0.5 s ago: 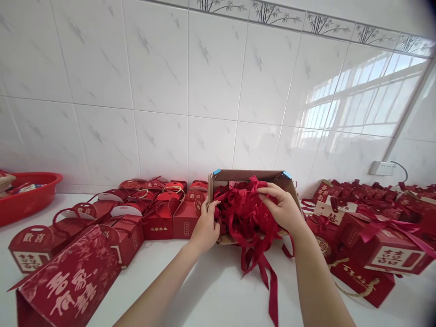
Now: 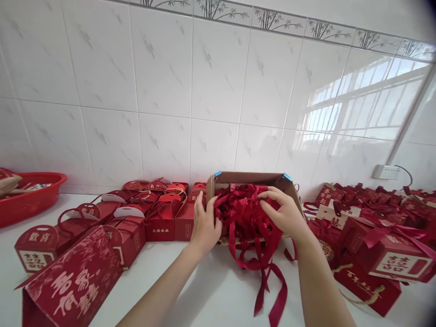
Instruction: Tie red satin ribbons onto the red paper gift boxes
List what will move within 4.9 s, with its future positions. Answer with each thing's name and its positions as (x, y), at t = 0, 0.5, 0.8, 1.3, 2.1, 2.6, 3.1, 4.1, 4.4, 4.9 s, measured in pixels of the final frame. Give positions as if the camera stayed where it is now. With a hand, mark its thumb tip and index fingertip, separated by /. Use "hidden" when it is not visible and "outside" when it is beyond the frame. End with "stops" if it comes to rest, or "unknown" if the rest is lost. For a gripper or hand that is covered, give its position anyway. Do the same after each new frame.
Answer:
cardboard box of ribbons: (252, 205) (248, 204) (248, 204) (248, 204) (248, 204) (247, 207) (263, 207) (272, 203) stops
bunch of red satin ribbons: (255, 232) (250, 228) (256, 235) (250, 235) (237, 243) (233, 284) (230, 282) (249, 321) stops
red floral gift box with gold characters: (74, 282) (74, 282) (74, 282) (74, 282) (74, 282) (74, 282) (74, 282) (74, 282) (74, 282) (78, 291)
dark red handle strap: hidden hidden hidden hidden hidden hidden hidden (249, 246) (246, 236) (290, 273)
left hand: (216, 218)/(218, 198) (203, 196)/(202, 187) (238, 212)/(232, 208) (194, 207)/(194, 198) (217, 208)/(213, 204) unknown
right hand: (262, 201)/(257, 201) (260, 206)/(251, 205) (258, 210)/(247, 209) (254, 211)/(245, 210) (249, 204)/(242, 207) (253, 213)/(255, 205) (261, 205)/(272, 196) (254, 241)/(243, 215) (249, 250)/(252, 233) unknown

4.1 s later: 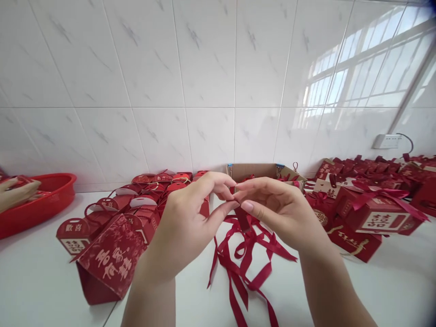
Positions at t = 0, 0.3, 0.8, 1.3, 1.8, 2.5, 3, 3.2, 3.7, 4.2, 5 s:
red floral gift box with gold characters: (111, 259) (111, 259) (114, 260) (208, 215) (246, 227) (250, 245) (246, 248) (243, 240) (244, 226) (232, 228) (246, 222)
dark red handle strap: (240, 211) (237, 204) (266, 221) (324, 257) (280, 251) (287, 235) (290, 228) (284, 224) (282, 241) (273, 231) (255, 197)
left hand: (232, 199)/(234, 187) (243, 203)/(228, 179) (104, 244)/(92, 225) (204, 203)/(185, 168) (229, 201)/(229, 177) (250, 205)/(257, 189) (255, 201)/(254, 183) (254, 201)/(255, 184) (249, 195)/(253, 182) (226, 186)/(237, 178) (249, 212)/(257, 182)
right hand: (243, 206)/(234, 189) (241, 214)/(242, 201) unknown

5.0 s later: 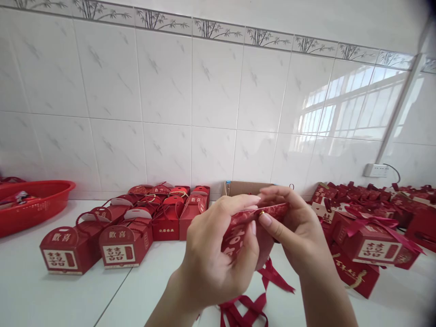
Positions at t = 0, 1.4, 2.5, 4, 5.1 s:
red floral gift box with gold characters: (249, 238) (256, 229) (258, 248) (249, 242) (247, 242)
dark red handle strap: (255, 216) (245, 215) (223, 225) (231, 236) (240, 244)
left hand: (250, 229)/(259, 202) (249, 220)/(237, 179) (223, 209)/(217, 193) (256, 227)/(265, 244) (258, 247)/(275, 245)
right hand: (261, 214)/(265, 196) (252, 211)/(263, 213) (275, 253)/(283, 249) (264, 250)/(263, 252) (273, 243)/(275, 243)

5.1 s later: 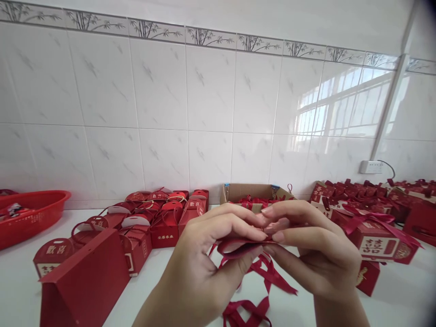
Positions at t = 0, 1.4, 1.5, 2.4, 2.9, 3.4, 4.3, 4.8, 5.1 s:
red floral gift box with gold characters: (245, 245) (259, 236) (260, 237) (235, 245) (248, 255) (348, 185) hidden hidden hidden
dark red handle strap: (238, 247) (237, 217) (236, 216) (251, 214) (255, 215) hidden hidden hidden hidden
left hand: (256, 250)/(272, 247) (251, 218)/(238, 200) (252, 217)/(236, 199) (233, 224)/(224, 208) (228, 212)/(217, 200) (227, 214)/(215, 196) (233, 232)/(226, 213) (230, 241)/(226, 222) (235, 270)/(235, 243)
right hand: (271, 245)/(273, 244) (255, 224)/(265, 221) (254, 224)/(264, 220) (250, 235)/(245, 217) (248, 233)/(285, 241) (303, 180)/(307, 172) (263, 242)/(250, 228) (265, 221)/(255, 222) (262, 221)/(252, 221)

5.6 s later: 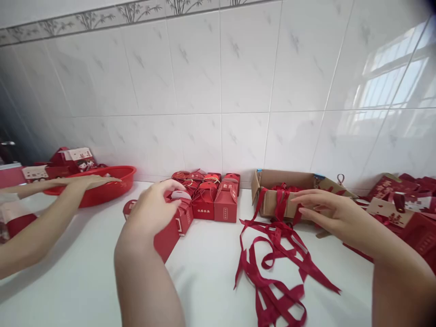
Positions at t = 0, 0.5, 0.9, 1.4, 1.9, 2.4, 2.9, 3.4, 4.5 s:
plain red gift box: (191, 223) (186, 234) (274, 243) (283, 228) (275, 235) (281, 254) (269, 257) (293, 252) (270, 182)
right hand: (301, 208)/(291, 205) (325, 223)/(309, 215) (281, 243)/(270, 197) (302, 188)/(292, 186) (307, 189)/(308, 182) (311, 204)/(291, 198) (293, 212)/(295, 220) (294, 206)/(295, 211) (310, 182)/(306, 186)

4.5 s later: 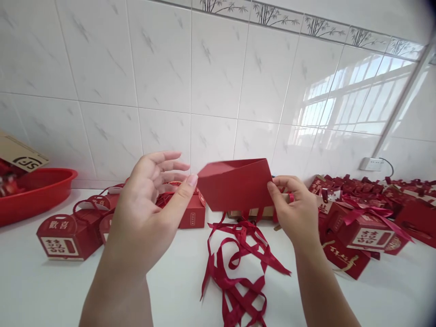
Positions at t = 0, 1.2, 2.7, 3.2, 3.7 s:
cardboard box of ribbons: (252, 209) (263, 198) (264, 194) (261, 195) (257, 198)
plain red gift box: (236, 185) (178, 220) (171, 226) stops
left hand: (197, 176)/(182, 157) (183, 198)/(176, 201) (247, 230)/(256, 221) (249, 228)/(253, 226) (243, 227)/(238, 224)
right hand: (269, 183)/(266, 187) (258, 195)/(261, 178) (282, 192)/(288, 187) (245, 217)/(242, 215) (266, 195)/(271, 185)

